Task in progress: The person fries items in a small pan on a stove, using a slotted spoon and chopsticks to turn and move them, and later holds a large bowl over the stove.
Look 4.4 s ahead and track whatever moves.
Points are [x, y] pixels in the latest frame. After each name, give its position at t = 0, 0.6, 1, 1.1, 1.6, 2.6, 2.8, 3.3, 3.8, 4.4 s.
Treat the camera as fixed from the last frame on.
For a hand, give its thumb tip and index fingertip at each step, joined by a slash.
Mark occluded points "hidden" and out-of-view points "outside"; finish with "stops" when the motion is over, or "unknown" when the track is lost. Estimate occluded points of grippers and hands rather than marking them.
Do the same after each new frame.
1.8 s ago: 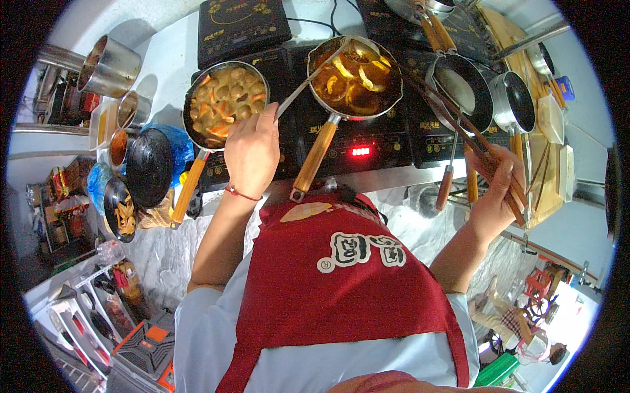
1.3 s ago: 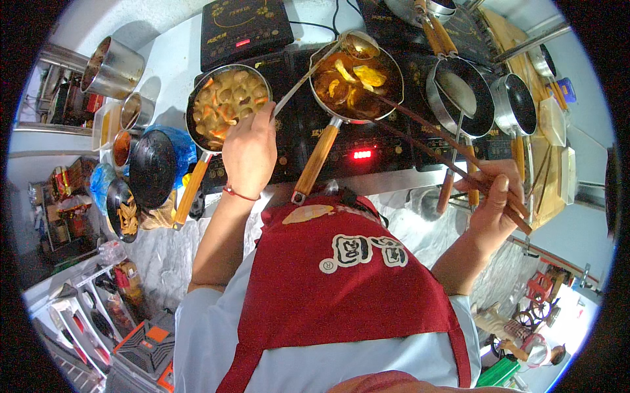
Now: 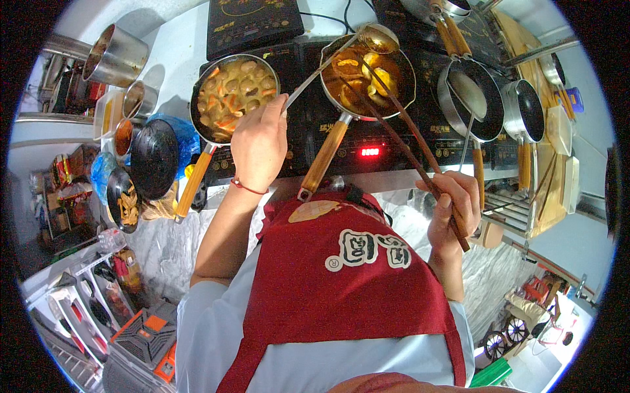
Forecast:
pair of long wooden chopsticks: [406, 143] [387, 152] [372, 151] [379, 151] [394, 150] [473, 79] [461, 68] [469, 63] [450, 55] [457, 48]
right hand: [442, 194]/[440, 176] [394, 203]/[391, 186] [374, 205]/[370, 184] [379, 204]/[378, 186] [398, 198]/[402, 182] [524, 88]/[512, 85] [516, 80]/[505, 78] [515, 73]/[505, 72] [500, 54]/[490, 55] [505, 42]/[495, 43]

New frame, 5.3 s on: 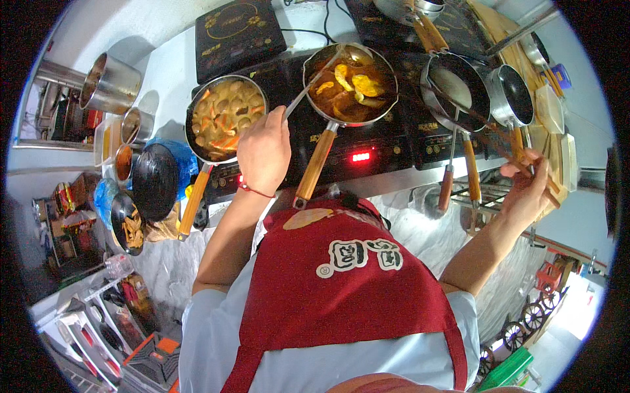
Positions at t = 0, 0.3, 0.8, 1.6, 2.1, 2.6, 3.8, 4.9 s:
long-handled metal ladle: [320, 75] [328, 82] [332, 101] stops
pair of long wooden chopsticks: [482, 134] [469, 159] [443, 193] [460, 128] [453, 76] [456, 73] [388, 69] [312, 138]
large empty black bowl: [155, 183] [155, 183] [155, 183] [155, 183] [155, 183] [155, 183] [153, 188] [131, 303]
left hand: [283, 122]/[282, 110] [300, 129]/[295, 110] [294, 159]/[288, 134] [244, 221]/[234, 241] [283, 259]/[275, 248] [288, 264]/[290, 259] [170, 210]/[168, 203] [159, 311]/[156, 303]
right hand: [545, 161]/[530, 150] [534, 207]/[518, 191] [500, 238]/[484, 225] [509, 209]/[494, 176] [506, 168]/[490, 136] [508, 160]/[487, 128] [411, 128]/[401, 103] [219, 275]/[198, 264]

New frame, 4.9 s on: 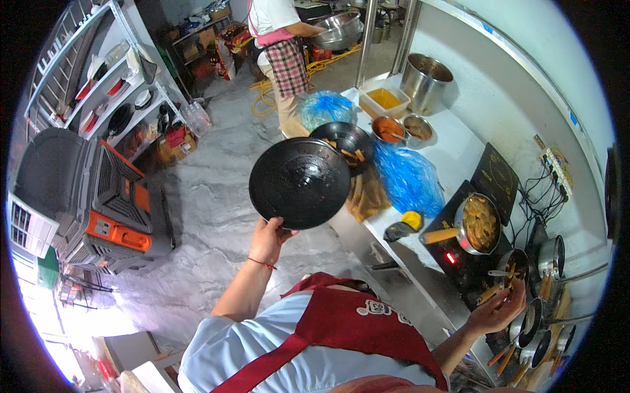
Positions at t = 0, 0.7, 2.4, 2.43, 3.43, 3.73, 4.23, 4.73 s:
pair of long wooden chopsticks: [510, 282] [504, 298] stops
large empty black bowl: [299, 183] [346, 162] [368, 159] [368, 159] stops
left hand: [280, 218]/[282, 209] [324, 200]/[331, 192] [326, 145]/[348, 157] [326, 145]/[348, 156] [334, 153]/[353, 164] [336, 154]/[354, 164] [340, 158]/[356, 165] [341, 158]/[358, 166]
right hand: [509, 292]/[523, 282] [371, 218]/[379, 204] [399, 210]/[387, 198] [399, 211]/[388, 199] [397, 216]/[383, 205] [399, 208]/[387, 197] [401, 208]/[391, 200] [403, 209]/[392, 201]

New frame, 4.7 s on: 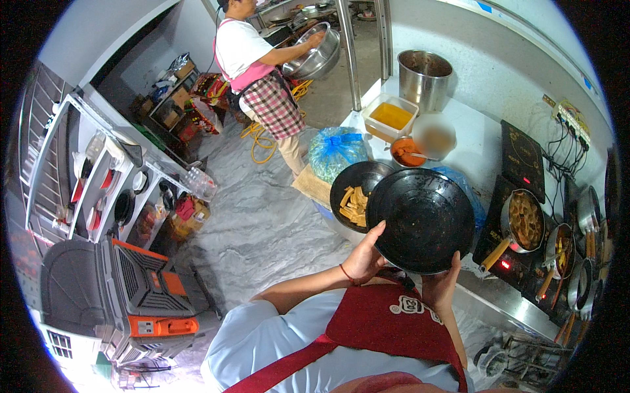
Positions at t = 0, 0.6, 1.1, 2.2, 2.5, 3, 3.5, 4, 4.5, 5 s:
large empty black bowl: [420, 220] [418, 220] [418, 220] [418, 219] [420, 218] [418, 219] [426, 219] [433, 216] [423, 215] [389, 219]
left hand: [383, 223]/[400, 221] [380, 224]/[397, 220] [380, 224]/[397, 222] [382, 222]/[399, 220] [383, 222]/[397, 219] [383, 222]/[400, 220] [388, 223]/[402, 219] [387, 220]/[405, 215] [380, 233]/[394, 223] [351, 253]/[367, 242]
right hand: [458, 253]/[442, 241] [456, 253]/[439, 240] [456, 252]/[439, 241] [457, 250]/[440, 238] [459, 250]/[440, 238] [458, 251]/[441, 238] [458, 255]/[441, 241] [453, 257]/[452, 237] [445, 254]/[437, 242] [418, 266]/[412, 240]

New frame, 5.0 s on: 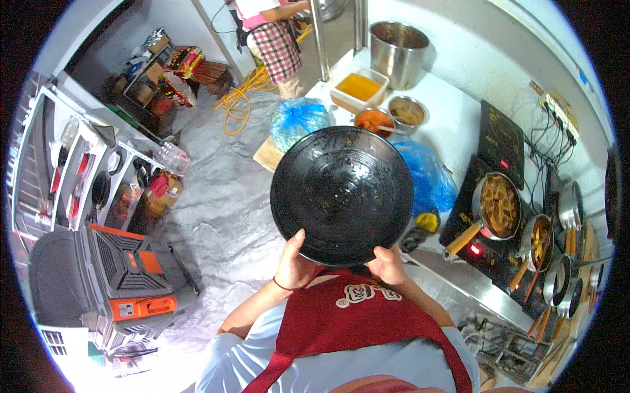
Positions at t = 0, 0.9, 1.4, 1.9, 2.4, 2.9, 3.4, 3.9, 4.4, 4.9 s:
pair of long wooden chopsticks: [537, 273] [537, 273] [537, 273] [537, 273] [537, 273] [534, 275] [537, 264] [563, 284] [587, 285] [562, 270]
large empty black bowl: [342, 196] [397, 188] [413, 184] [401, 189] stops
left hand: [298, 231]/[319, 219] [366, 216]/[375, 218] [394, 203]/[401, 204] [386, 209]/[386, 205] [373, 208]/[379, 218] [372, 213]/[377, 226] [372, 214]/[379, 226] [373, 214]/[379, 225] [363, 211]/[373, 224] [361, 209]/[372, 222]
right hand: [372, 248]/[368, 219] [474, 268]/[489, 247] [525, 303]/[531, 293] [530, 296]/[534, 289] [543, 299]/[545, 300] [528, 283]/[532, 287] [529, 282]/[528, 283] [560, 296]/[560, 294] unknown

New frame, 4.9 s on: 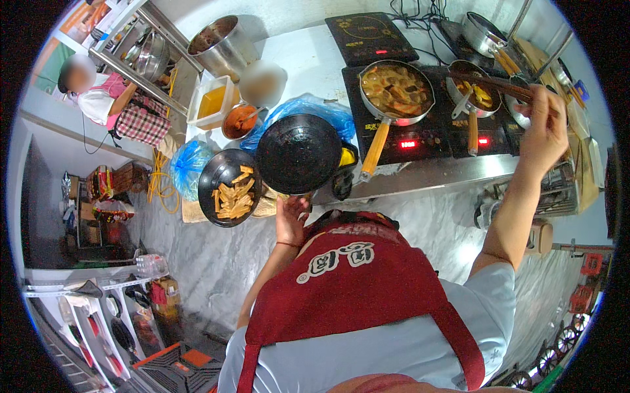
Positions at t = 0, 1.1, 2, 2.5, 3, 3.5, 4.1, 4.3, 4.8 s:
pair of long wooden chopsticks: [502, 86] [430, 74] [452, 84] [446, 94] [433, 92] [446, 97] [434, 110] [410, 115] [411, 116]
large empty black bowl: [298, 154] [298, 155] [297, 155] [298, 155] [298, 155] [297, 155] [297, 154] [300, 154] [284, 147]
left hand: [277, 197]/[297, 198] [279, 200]/[299, 200] [279, 199]/[298, 200] [278, 200]/[298, 200] [279, 199]/[300, 200] [278, 200]/[298, 201] [277, 193]/[294, 196] [288, 184]/[298, 184] [281, 181]/[283, 174]
right hand: [538, 92]/[534, 85] [437, 64]/[435, 65] [478, 61]/[470, 66] [456, 83]/[456, 86] [443, 90]/[442, 88] [461, 87]/[456, 90] [440, 130]/[442, 124] [415, 144]/[411, 129] [428, 138]/[421, 115]

